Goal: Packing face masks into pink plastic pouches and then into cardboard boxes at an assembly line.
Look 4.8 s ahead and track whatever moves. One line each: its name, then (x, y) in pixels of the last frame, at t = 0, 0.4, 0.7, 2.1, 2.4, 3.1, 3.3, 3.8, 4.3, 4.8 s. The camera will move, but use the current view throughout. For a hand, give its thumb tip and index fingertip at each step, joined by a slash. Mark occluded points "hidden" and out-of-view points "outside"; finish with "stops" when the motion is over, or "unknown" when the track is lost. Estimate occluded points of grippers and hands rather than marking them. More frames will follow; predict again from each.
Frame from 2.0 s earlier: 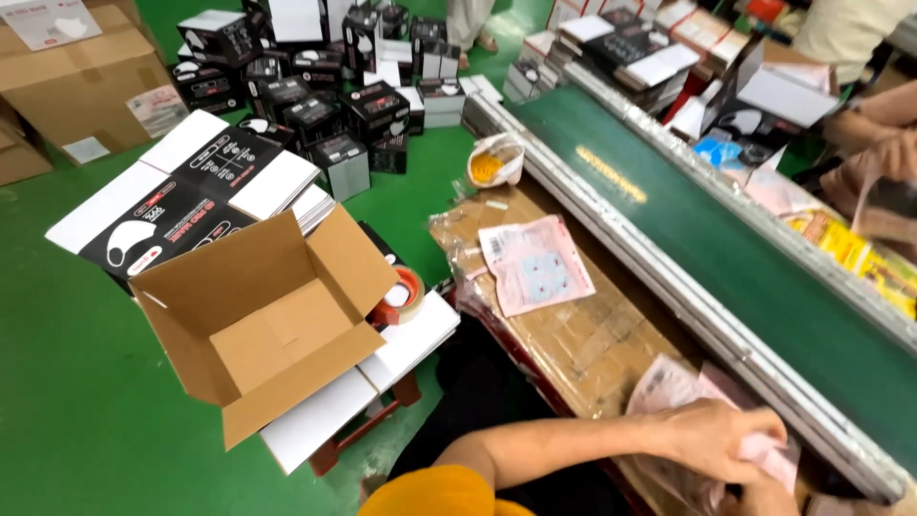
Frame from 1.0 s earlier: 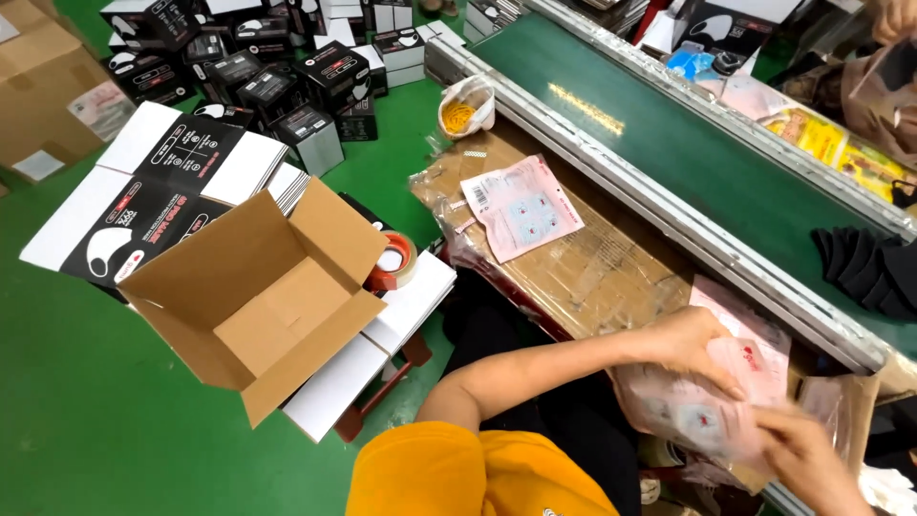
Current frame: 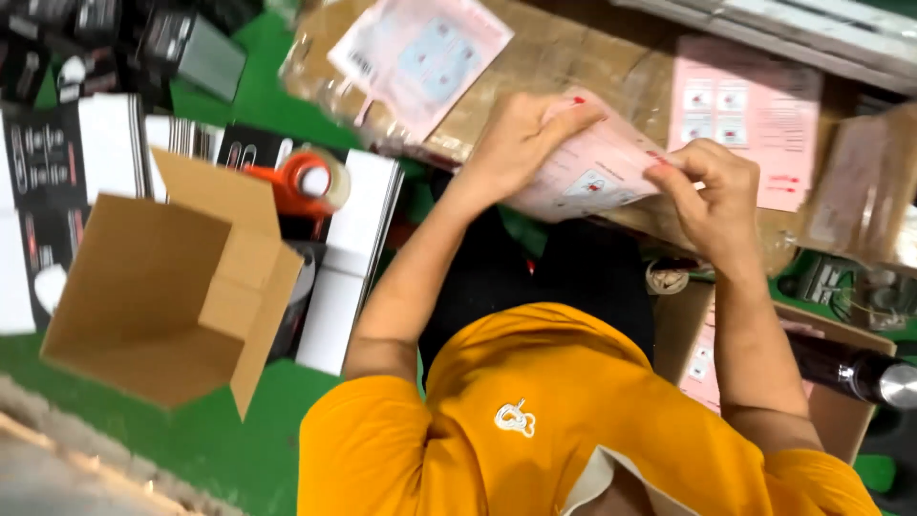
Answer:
pink plastic mask pouch: (590, 162) (463, 92) (461, 70) (466, 49) stops
stack of black face masks: hidden hidden hidden (655, 90) (653, 107) (652, 109) (655, 82) (731, 35) (655, 69) (615, 120)
left hand: (594, 121)/(605, 122) (541, 152)/(537, 104) (498, 110)/(499, 79) (607, 89)/(623, 74) (603, 115)/(620, 93) (605, 97)/(622, 88) (612, 78)/(609, 61) (643, 118)/(591, 50) (537, 114)/(601, 82) (599, 166)/(589, 67)
right hand: (643, 172)/(656, 173) (531, 83)/(539, 45) unknown

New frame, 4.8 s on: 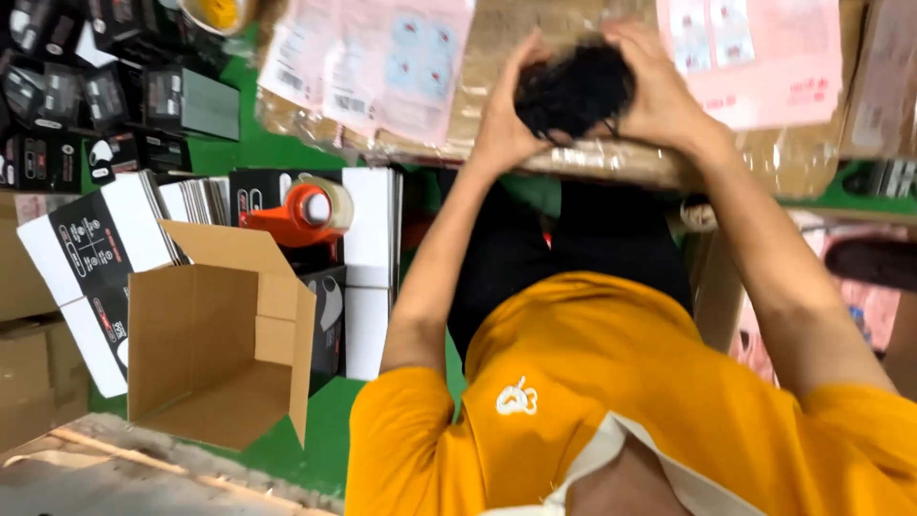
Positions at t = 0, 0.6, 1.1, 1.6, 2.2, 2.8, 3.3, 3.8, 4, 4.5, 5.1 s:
stack of black face masks: (576, 90) (572, 105) (639, 129) outside (905, 70) (840, 102) hidden hidden hidden hidden hidden
pink plastic mask pouch: (752, 54) (752, 54) (752, 54) (805, 36) (815, 72) (813, 119) (728, 109) (640, 113) (596, 116) (445, 51) (434, 75)
left hand: (576, 136)/(534, 32) (559, 121)/(539, 29) (627, 150)/(671, 90) (780, 67)/(788, 63) (807, 55)/outside (802, 139)/(850, 48) (743, 72)/(738, 70) (653, 87)/(650, 66) (614, 86)/(609, 67) outside outside
right hand: (591, 129)/(613, 30) (572, 124)/(592, 36) (623, 140)/(655, 43) outside (877, 80)/outside (833, 159)/(843, 106) (761, 78)/(806, 71) (668, 92)/(700, 86) (624, 92)/(645, 81) outside outside

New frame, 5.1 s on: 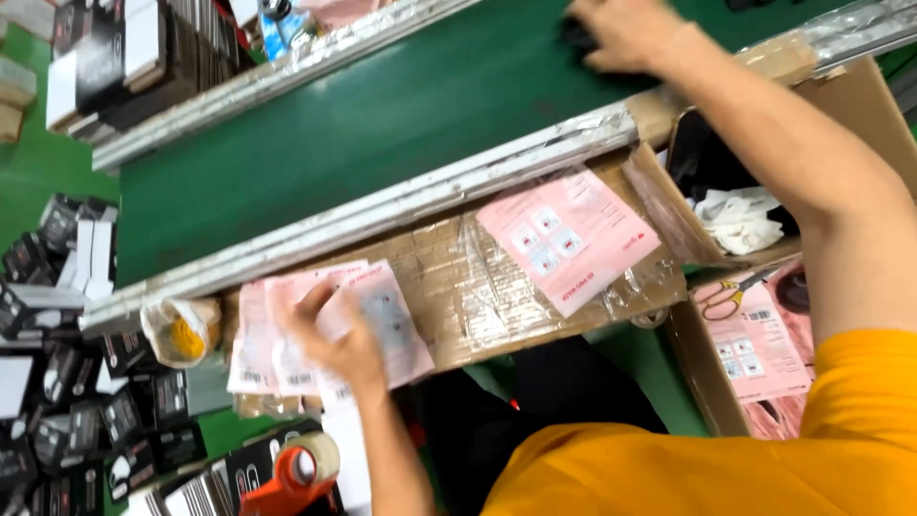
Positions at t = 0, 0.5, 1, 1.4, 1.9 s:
stack of black face masks: (580, 34) (501, 327) (493, 326) (554, 337) (515, 310)
left hand: (343, 293)/(278, 286) (500, 350)/(439, 287) (504, 345)/(440, 297) (462, 422)/(425, 342) (466, 367)/(500, 301)
right hand: (592, 57)/(575, 19) (543, 373)/(492, 262) (508, 340)/(496, 296) (598, 315)/(587, 290) (535, 295)/(524, 278)

